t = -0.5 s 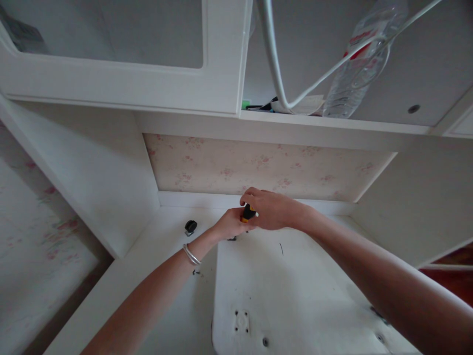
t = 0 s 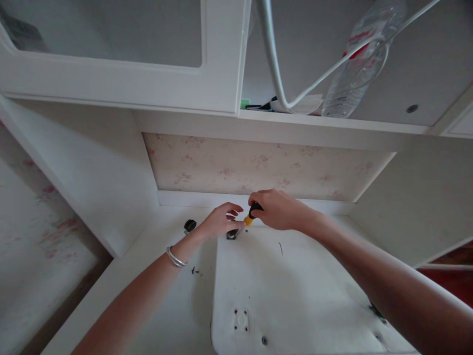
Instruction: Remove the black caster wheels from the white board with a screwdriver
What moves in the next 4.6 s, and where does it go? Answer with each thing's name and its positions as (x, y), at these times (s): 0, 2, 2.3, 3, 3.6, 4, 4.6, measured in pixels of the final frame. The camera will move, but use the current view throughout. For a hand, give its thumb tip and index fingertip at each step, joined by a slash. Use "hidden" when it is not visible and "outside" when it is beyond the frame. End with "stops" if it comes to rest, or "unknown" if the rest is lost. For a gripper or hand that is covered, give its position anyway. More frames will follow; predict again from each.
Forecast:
yellow and black screwdriver: (251, 216) hidden hidden (261, 229) (237, 214) (234, 217) (224, 213)
small dark screw: hidden (210, 250) (199, 250) (183, 263) (183, 263) hidden hidden
left hand: (245, 225)/(243, 214) (213, 252)/(216, 261) (202, 255)/(204, 257) (181, 273)/(185, 277) (185, 280)/(188, 281) (204, 257)/(208, 259) (231, 222)/(231, 220)

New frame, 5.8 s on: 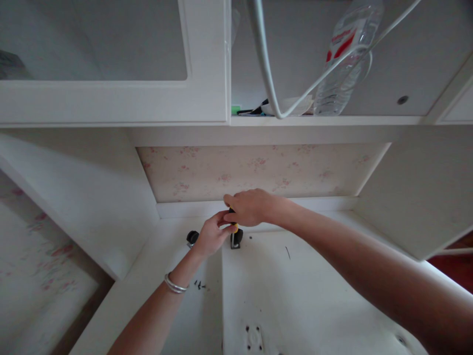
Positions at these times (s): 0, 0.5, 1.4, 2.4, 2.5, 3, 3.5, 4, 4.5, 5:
left hand: (237, 226)/(235, 218) (241, 229)/(237, 219) (240, 230)/(236, 223) (242, 226)/(241, 223) (242, 227)/(241, 224) (246, 228)/(244, 222) stops
right hand: (229, 215)/(230, 208) (228, 213)/(234, 206) (225, 217)/(230, 209) (228, 225)/(220, 215) (222, 222)/(221, 212) (224, 219)/(225, 210) (230, 225)/(220, 215) (226, 221)/(221, 211) (233, 224)/(228, 216) (228, 226)/(224, 216)

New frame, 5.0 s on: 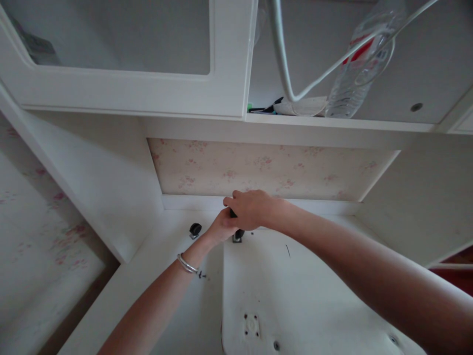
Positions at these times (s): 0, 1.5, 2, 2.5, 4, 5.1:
yellow and black screwdriver: (234, 215) hidden hidden (319, 284) (244, 207) (233, 211)
small dark screw: hidden (218, 254) (198, 260) (196, 273) stops
left hand: (250, 223)/(249, 216) (222, 258)/(222, 257) (203, 264)/(202, 265) (196, 278)/(197, 278) (222, 298)/(222, 296) (221, 304)/(225, 301)

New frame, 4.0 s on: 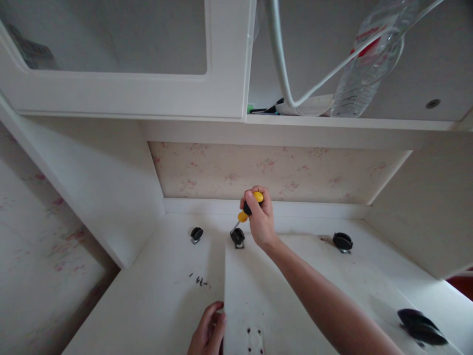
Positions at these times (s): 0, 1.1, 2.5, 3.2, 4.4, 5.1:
yellow and black screwdriver: (245, 213) (234, 216) (237, 214) (228, 220) (221, 221) (230, 218)
left hand: (222, 311)/(224, 307) (221, 317)/(226, 313) (221, 320)/(226, 316) (221, 320)/(226, 317) (219, 322)/(226, 316) (223, 325)/(226, 315)
right hand: (248, 194)/(250, 195) (232, 194)/(233, 202) (238, 191)/(239, 195) (226, 203)/(224, 204) (212, 208)/(218, 208) (227, 204)/(235, 203)

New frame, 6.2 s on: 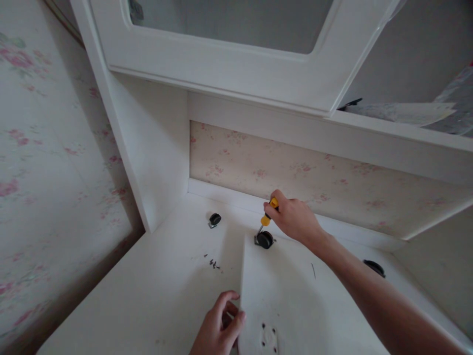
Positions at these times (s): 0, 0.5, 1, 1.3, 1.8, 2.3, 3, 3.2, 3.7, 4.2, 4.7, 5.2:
left hand: (243, 310)/(240, 300) (244, 310)/(241, 300) (243, 311)/(240, 300) (244, 310)/(241, 300) (243, 310)/(241, 301) (243, 310)/(240, 300) (251, 226)/(252, 214) (267, 220)/(269, 217) (267, 222)/(270, 220) (268, 223)/(269, 219) (269, 221)/(272, 215) (269, 223)/(270, 215)
right hand: (268, 203)/(273, 203) (268, 204)/(274, 203) (259, 205)/(274, 206) (260, 209)/(270, 209) (267, 214)/(272, 213) (267, 208)/(273, 208) (267, 204)/(268, 203) (263, 204)/(265, 203) (261, 207)/(261, 202) (265, 210)/(264, 206) (271, 211)/(266, 207) (270, 208)/(271, 204)

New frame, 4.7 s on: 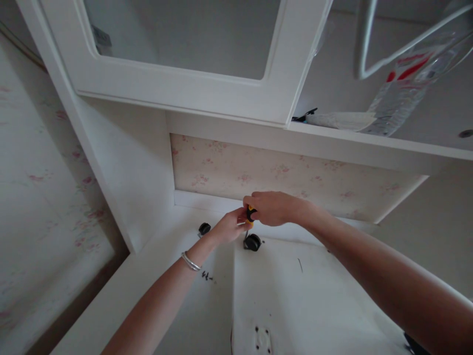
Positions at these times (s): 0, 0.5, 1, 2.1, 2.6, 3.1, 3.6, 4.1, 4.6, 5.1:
yellow and black screwdriver: (250, 219) (247, 218) (249, 217) (245, 219) (242, 217) (239, 217) (244, 218) (247, 215) (250, 219) (257, 220)
left hand: (253, 225)/(255, 218) (253, 226)/(254, 219) (254, 224)/(254, 219) (252, 224)/(251, 218) (254, 224)/(252, 220) (255, 221)/(253, 218) (253, 229)/(251, 218) (238, 243)/(238, 234) (244, 241)/(245, 242) (241, 243)/(242, 244)
right hand: (253, 215)/(249, 211) (251, 213)/(253, 208) (249, 213)/(247, 207) (240, 208)/(245, 202) (242, 216)/(238, 206) (232, 212)/(236, 204) (247, 214)/(240, 206) (256, 206)/(246, 203) (261, 210)/(248, 205) (270, 212)/(255, 206)

